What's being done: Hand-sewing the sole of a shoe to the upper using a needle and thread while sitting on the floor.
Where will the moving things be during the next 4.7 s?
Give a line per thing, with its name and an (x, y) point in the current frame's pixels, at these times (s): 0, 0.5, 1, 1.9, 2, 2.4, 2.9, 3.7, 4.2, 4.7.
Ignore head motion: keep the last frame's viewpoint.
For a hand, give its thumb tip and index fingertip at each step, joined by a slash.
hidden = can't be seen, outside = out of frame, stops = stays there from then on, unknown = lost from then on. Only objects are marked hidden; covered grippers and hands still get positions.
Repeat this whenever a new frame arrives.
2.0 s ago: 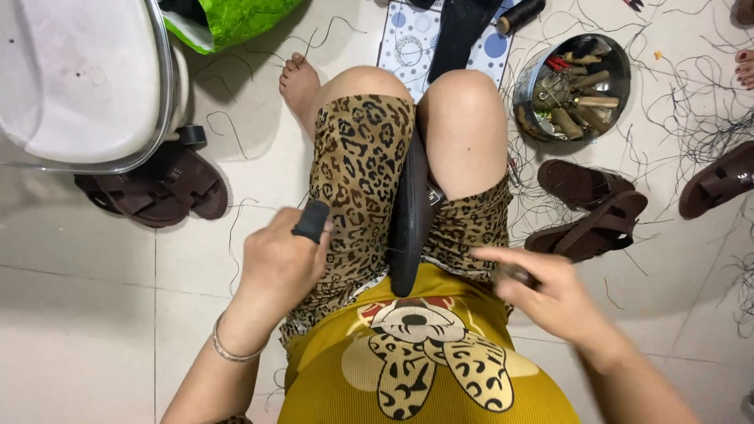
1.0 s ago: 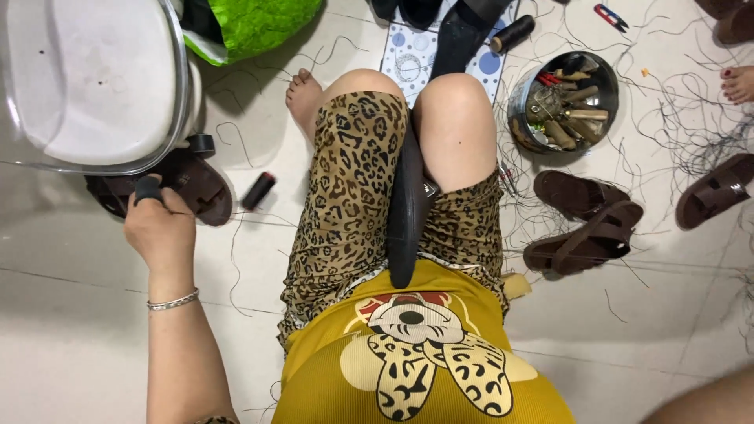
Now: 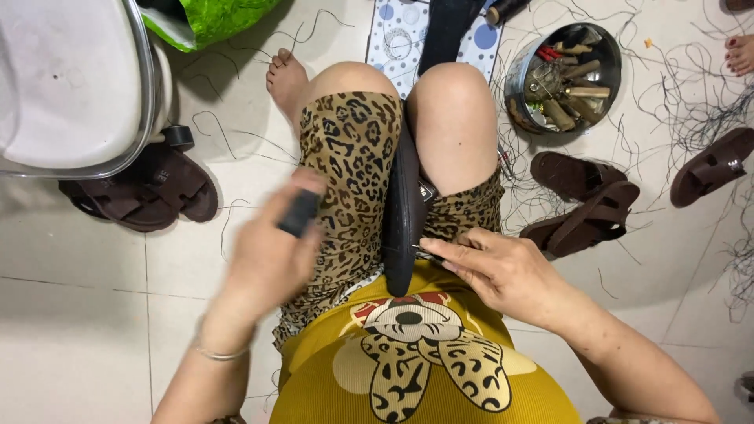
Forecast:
dark sandal with metal badge: (404, 212) (410, 209) (408, 205) stops
sewing awl: (445, 259) (441, 258) (421, 252) (468, 253) (469, 257) (439, 240) (463, 229) (499, 212) (436, 260) (413, 254)
black sewing thread: hidden hidden hidden (445, 249) (443, 255) (408, 230) (355, 206) (285, 173) hidden hidden
left hand: (311, 231)/(314, 179) (401, 273)/(402, 193) (403, 269)/(386, 216) (412, 277)/(408, 277) (420, 294)/(406, 306) (365, 219)/(387, 188) (357, 257)/(372, 268) (235, 130)/(243, 145) (393, 287)/(393, 207) (401, 274)/(396, 201)
right hand: (452, 264)/(424, 243) (465, 265)/(427, 251) (425, 257)/(430, 241) (461, 254)/(468, 270) (465, 255)/(466, 275) (434, 225)/(432, 234) (534, 221)/(544, 185) (484, 216)/(487, 211) (453, 269)/(424, 249) (423, 252)/(432, 246)

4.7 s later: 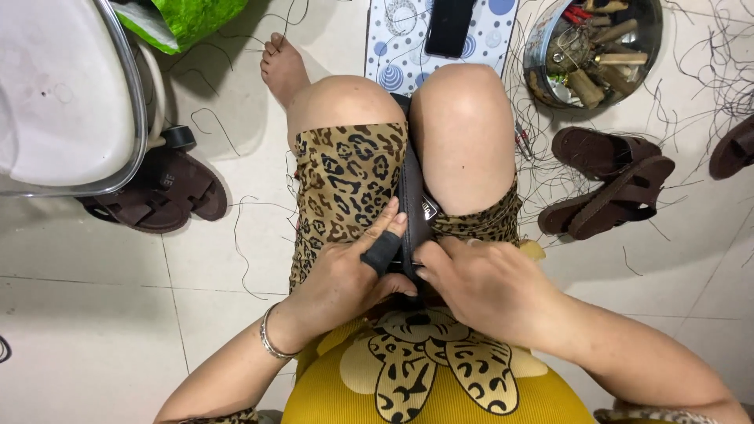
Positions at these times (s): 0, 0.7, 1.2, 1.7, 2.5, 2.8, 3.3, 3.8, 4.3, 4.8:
sewing awl: (422, 267) (551, 283) (496, 281) (469, 267) (478, 258) (473, 265) (465, 276) (489, 255) (449, 276) (447, 270)
black sewing thread: hidden (442, 275) (417, 256) (437, 258) (429, 249) (259, 207) hidden hidden hidden hidden
left hand: (410, 286)/(401, 213) (358, 266)/(354, 234) (66, 194)/(73, 174) (50, 236)/(31, 209) (366, 271)/(370, 256) (345, 272)/(313, 297) (328, 169)/(353, 170) (195, 112)/(217, 138) (402, 293)/(398, 211) (412, 288)/(406, 231)
right hand: (432, 265)/(442, 258) (525, 297)/(500, 248) (465, 296)/(457, 280) (469, 259)/(463, 256) (470, 241)/(460, 241) (629, 158)/(637, 156) (474, 279)/(469, 259) (495, 216)/(504, 255) (472, 286)/(436, 261) (484, 289)/(436, 251)

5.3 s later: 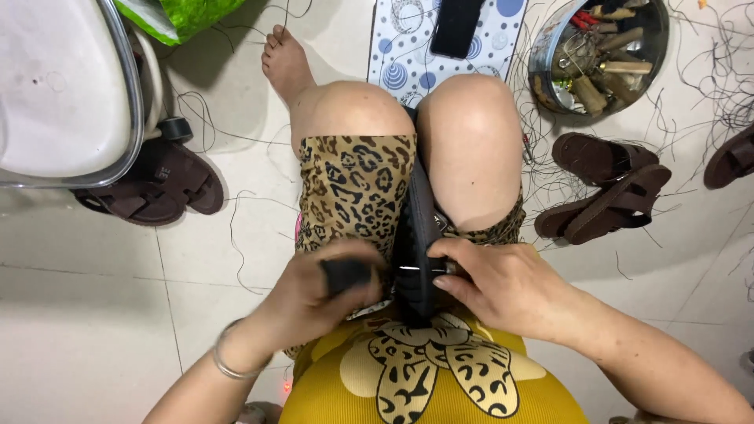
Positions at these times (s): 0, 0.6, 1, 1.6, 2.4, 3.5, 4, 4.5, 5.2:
sewing awl: (441, 269) (526, 261) (483, 281) (548, 240) (467, 278) (507, 294) (495, 264) (445, 271) (432, 262)
black sewing thread: (391, 269) (459, 296) (441, 278) (457, 247) (414, 276) hidden hidden hidden (390, 262)
left hand: (377, 301)/(382, 283) (414, 303)/(432, 280) (431, 387)/(402, 382) (367, 284)/(371, 240) (418, 338)/(409, 331) (224, 139)/(272, 150) (336, 258)/(324, 194) (409, 296)/(408, 225) (379, 280)/(388, 268)
right hand: (443, 279)/(436, 252) (506, 289)/(483, 257) (465, 297)/(459, 285) (532, 245)/(504, 227) (431, 289)/(414, 281) (497, 277)/(478, 313) (496, 262)/(473, 236) (485, 286)/(438, 254) (441, 269)/(438, 244)

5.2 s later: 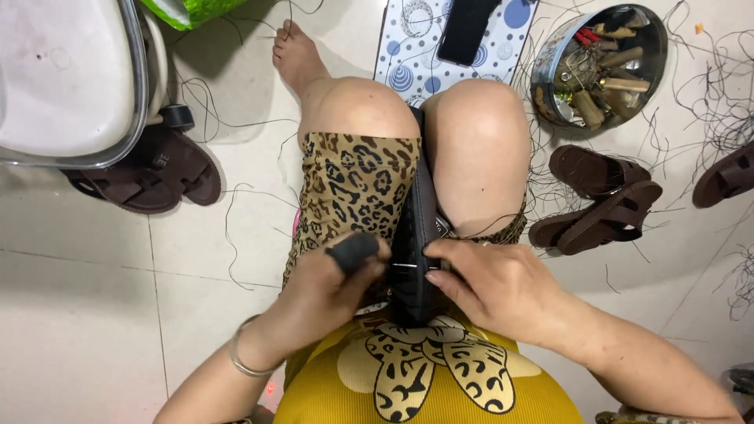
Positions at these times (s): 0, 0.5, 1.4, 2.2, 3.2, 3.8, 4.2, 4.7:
dark sandal with metal badge: (416, 228) (422, 223) (399, 236) (350, 199) (406, 209) (404, 206) (410, 211) (410, 211)
sewing awl: (431, 266) (499, 279) hidden (447, 301) (427, 281) (406, 270) (424, 268) (498, 274)
black sewing thread: (390, 264) (452, 277) hidden hidden hidden hidden (374, 263) (443, 286)
left hand: (379, 282)/(388, 269) (435, 322)/(397, 209) (388, 313)/(359, 240) (325, 190)/(339, 155) (375, 300)/(376, 201) (387, 283)/(377, 202) (351, 288)/(362, 277) (388, 307)/(389, 300)
right hand: (439, 274)/(437, 249) (488, 294)/(489, 298) unknown

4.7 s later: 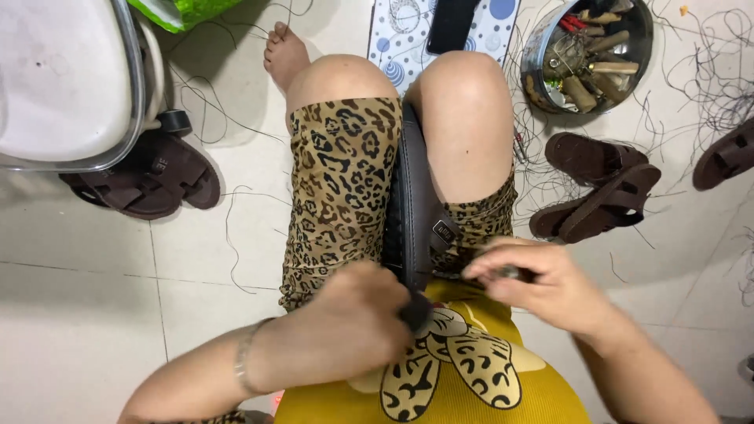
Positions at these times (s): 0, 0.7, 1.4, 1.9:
sewing awl: (508, 273) (483, 268) (458, 260) (477, 264)
black sewing thread: (454, 289) (451, 259) (411, 255) (415, 264)
left hand: (400, 312)/(402, 305) (422, 299)/(413, 311) (365, 258)/(370, 240) (352, 270)/(343, 249)
right hand: (495, 290)/(482, 277) (467, 268)/(443, 268) (467, 244)/(471, 240) (455, 263)/(458, 249)

